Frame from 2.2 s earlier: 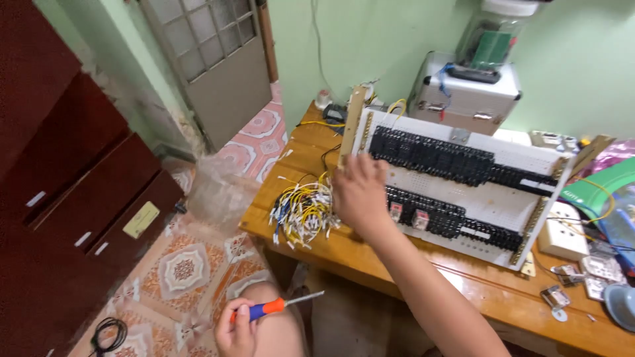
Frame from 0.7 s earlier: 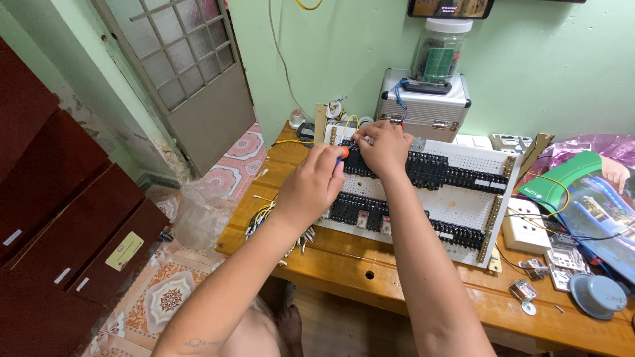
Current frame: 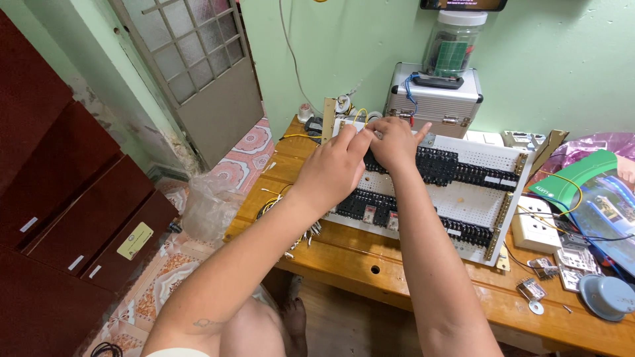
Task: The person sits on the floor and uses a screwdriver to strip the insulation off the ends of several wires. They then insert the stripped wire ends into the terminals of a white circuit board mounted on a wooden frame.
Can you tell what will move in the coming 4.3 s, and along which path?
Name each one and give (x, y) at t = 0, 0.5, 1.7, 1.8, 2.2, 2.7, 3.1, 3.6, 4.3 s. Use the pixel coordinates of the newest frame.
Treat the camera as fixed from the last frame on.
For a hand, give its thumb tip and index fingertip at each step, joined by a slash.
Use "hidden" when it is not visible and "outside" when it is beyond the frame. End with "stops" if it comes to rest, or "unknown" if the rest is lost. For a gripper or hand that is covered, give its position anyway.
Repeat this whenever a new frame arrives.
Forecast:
orange and blue screwdriver: hidden hidden (238, 317) (239, 310) (254, 300) (366, 193) (371, 197) stops
small clear plug-in relay: (369, 213) (369, 213) (369, 213) (369, 213) (370, 215) (374, 220) (373, 222) (375, 222) (518, 236)
left hand: (357, 151)/(371, 131) (366, 146)/(358, 136) (208, 329)/(221, 325) (213, 324)/(222, 318) (232, 316)/(232, 305) (343, 196)/(345, 185) (350, 192)/(353, 184) stops
right hand: (366, 131)/(367, 131) (367, 131)/(367, 133) (313, 209)/(313, 205) (318, 213)/(316, 203) (356, 228)/(368, 205) (366, 222)/(369, 210) (366, 224)/(368, 212) (367, 223)/(369, 210) (499, 232)/(518, 227)

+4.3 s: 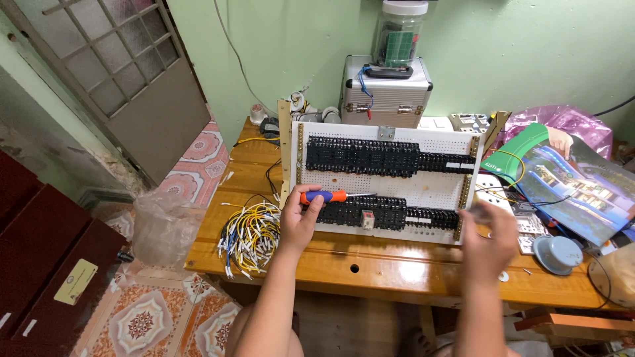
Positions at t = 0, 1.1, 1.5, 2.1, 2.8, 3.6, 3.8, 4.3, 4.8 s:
orange and blue screwdriver: (337, 196) (338, 196) (338, 196) (338, 195) (338, 196) (331, 190) stops
small clear plug-in relay: (478, 212) (482, 229) stops
small clear plug-in relay: (367, 219) (369, 221) (368, 224) (369, 222) (459, 221) (488, 231) (495, 233) stops
left hand: (318, 196)/(318, 188) (317, 197)/(316, 189) (318, 197)/(317, 189) (319, 196)/(319, 188) (318, 196)/(318, 187) (303, 190)/(309, 183) (295, 190)/(305, 183) (296, 186)/(306, 180) (304, 187)/(307, 179)
right hand: (460, 210)/(477, 204) (358, 225)/(364, 201) (353, 231)/(359, 213) (356, 226)/(362, 209) (439, 217)/(464, 210) (452, 214)/(469, 209) (326, 229)/(327, 208) (306, 217)/(305, 208) (319, 220)/(322, 206)

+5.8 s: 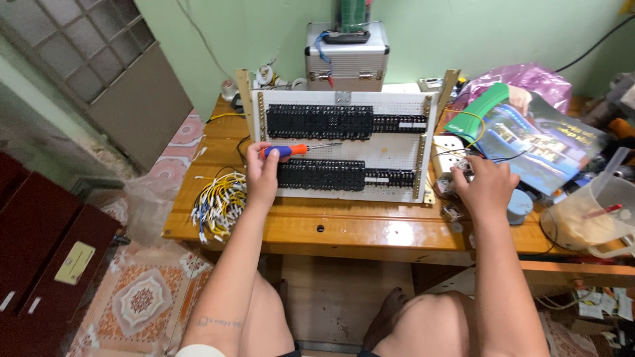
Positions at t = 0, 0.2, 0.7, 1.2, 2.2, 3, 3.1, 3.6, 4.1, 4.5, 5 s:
orange and blue screwdriver: (297, 150) (301, 149) (313, 156) (315, 155) (315, 154) (314, 154) (314, 154) (317, 155) (317, 155) (315, 155) (326, 156)
left hand: (274, 152)/(270, 146) (280, 149)/(276, 143) (296, 155)/(295, 149) (301, 158)/(296, 149) (299, 159)/(296, 149) (298, 160)/(294, 150) (298, 160)/(295, 150) (305, 186)/(301, 173) (283, 244)/(283, 234) (295, 168)/(285, 154) (309, 162)/(300, 151)
right hand: (455, 168)/(467, 160) (450, 162)/(470, 152) (375, 60)/(388, 40) outside outside outside outside (363, 228)/(365, 229) (341, 310)/(349, 310) (322, 214)/(326, 216) (334, 187)/(335, 181)

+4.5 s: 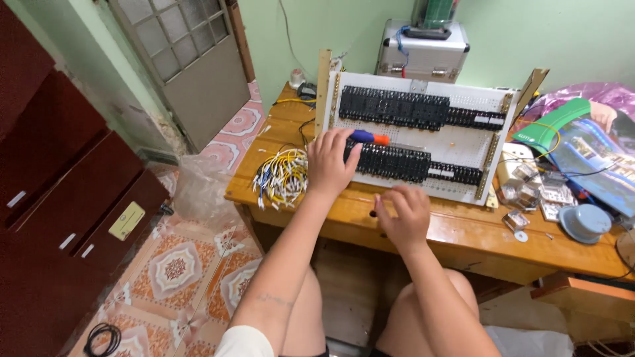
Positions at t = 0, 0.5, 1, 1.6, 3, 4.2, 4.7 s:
orange and blue screwdriver: (379, 139) (387, 143) (387, 142) (389, 140) (266, 178) (296, 150) (316, 166)
short yellow wire with white ends: hidden hidden hidden hidden (290, 156) (344, 163) (336, 184)
left hand: (360, 146)/(352, 131) (372, 144)/(364, 133) (371, 135)/(366, 136) (372, 131)/(366, 135) (276, 150)/(274, 145) (312, 152)/(308, 145) (327, 172)/(328, 171)
right hand: (378, 195)/(383, 198) (395, 170)/(398, 164) outside outside (301, 167)/(295, 163) (353, 151)/(357, 148) (347, 169)/(352, 167)

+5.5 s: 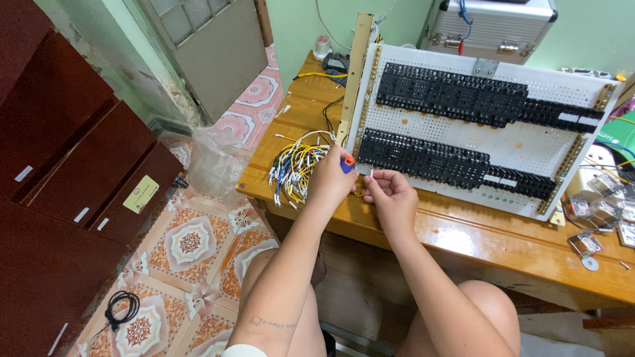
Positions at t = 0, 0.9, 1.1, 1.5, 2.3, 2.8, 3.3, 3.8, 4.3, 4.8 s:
orange and blue screwdriver: (347, 164) (347, 162) (348, 162) (350, 162) (352, 160) (313, 150) (336, 167) (362, 176) (352, 171) (355, 171)
short yellow wire with white ends: (360, 193) (360, 193) (364, 188) (365, 189) (366, 189) (362, 185) (362, 184) (371, 167) (367, 178) (364, 180)
left hand: (355, 173)/(350, 163) (356, 171)/(350, 159) (357, 171)/(351, 160) (358, 171)/(354, 160) (358, 168)/(355, 158) (318, 136)/(308, 126) (352, 158)/(338, 156) (379, 200)/(382, 181) (360, 182)/(369, 171) (348, 183)/(356, 163)
right hand: (367, 179)/(373, 175) (361, 182)/(366, 180) (357, 188)/(359, 182) (355, 194)/(357, 187) (352, 193)/(358, 186) (353, 187)/(357, 183) stops

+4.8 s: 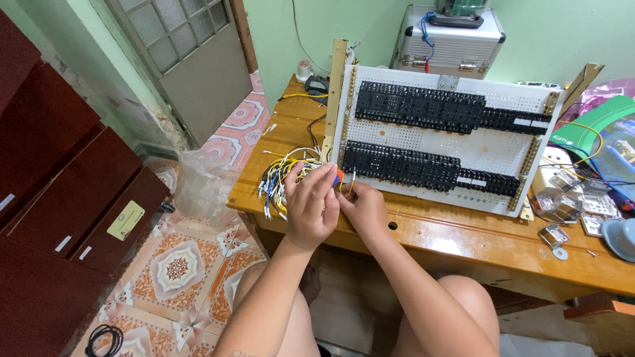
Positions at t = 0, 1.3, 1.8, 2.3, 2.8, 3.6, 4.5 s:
orange and blue screwdriver: (338, 178) (321, 186) (329, 187) (336, 187) (349, 185) hidden (368, 192)
left hand: (333, 189)/(339, 170) (334, 189)/(340, 168) (343, 188)/(342, 170) (336, 190)/(345, 168) (344, 197)/(349, 176) (373, 207)/(390, 193) (375, 204)/(375, 187)
right hand: (338, 197)/(341, 192) (342, 194)/(345, 188) (348, 195)/(348, 189) (357, 191)/(354, 187) (368, 189)/(364, 188) stops

